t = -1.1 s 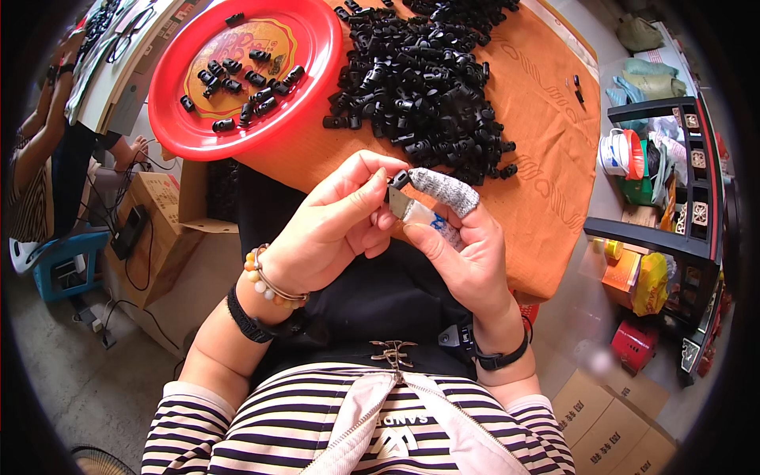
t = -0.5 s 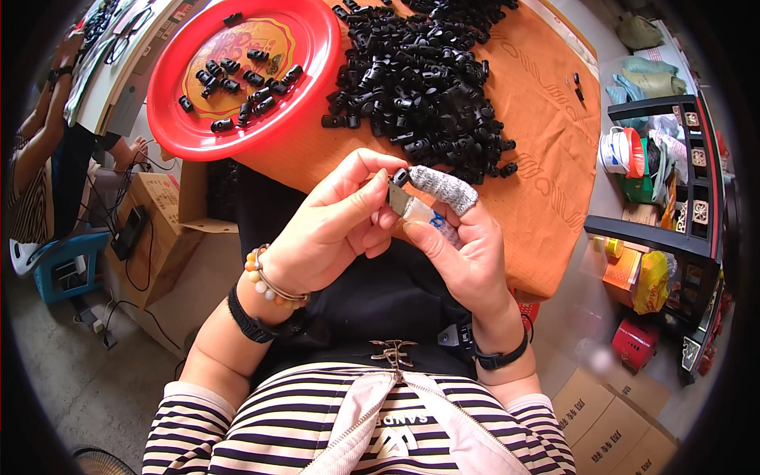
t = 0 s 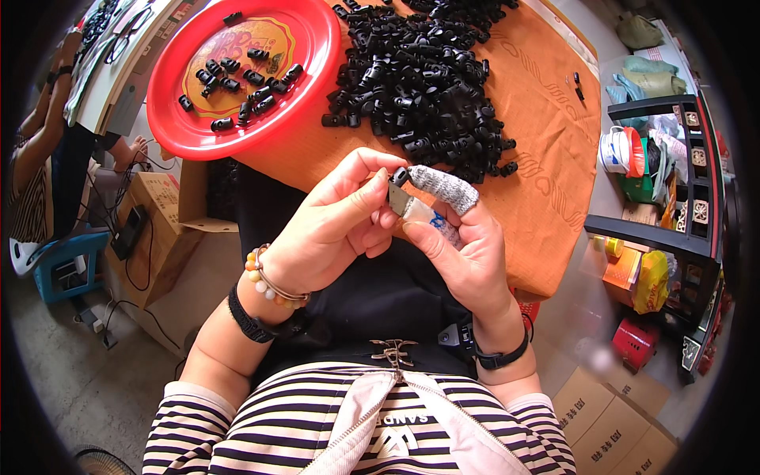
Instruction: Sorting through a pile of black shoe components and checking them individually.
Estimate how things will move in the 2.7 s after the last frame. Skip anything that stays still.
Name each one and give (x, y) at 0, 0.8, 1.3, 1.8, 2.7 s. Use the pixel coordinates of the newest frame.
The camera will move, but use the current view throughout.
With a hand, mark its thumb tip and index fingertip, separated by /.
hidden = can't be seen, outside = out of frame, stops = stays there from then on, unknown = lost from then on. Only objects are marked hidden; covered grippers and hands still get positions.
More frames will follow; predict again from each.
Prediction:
small knife with wrapped handle: (420, 213) (418, 212) (439, 193) (437, 156) (546, 171)
left hand: (375, 176)/(400, 167) (378, 174)/(397, 159) (372, 176)/(397, 164) (387, 187)/(408, 174) (259, 97)/(248, 66)
right hand: (414, 226)/(415, 180) (414, 224)/(413, 181) (437, 207)/(441, 158) (428, 173)/(443, 121) (523, 170)/(548, 145)

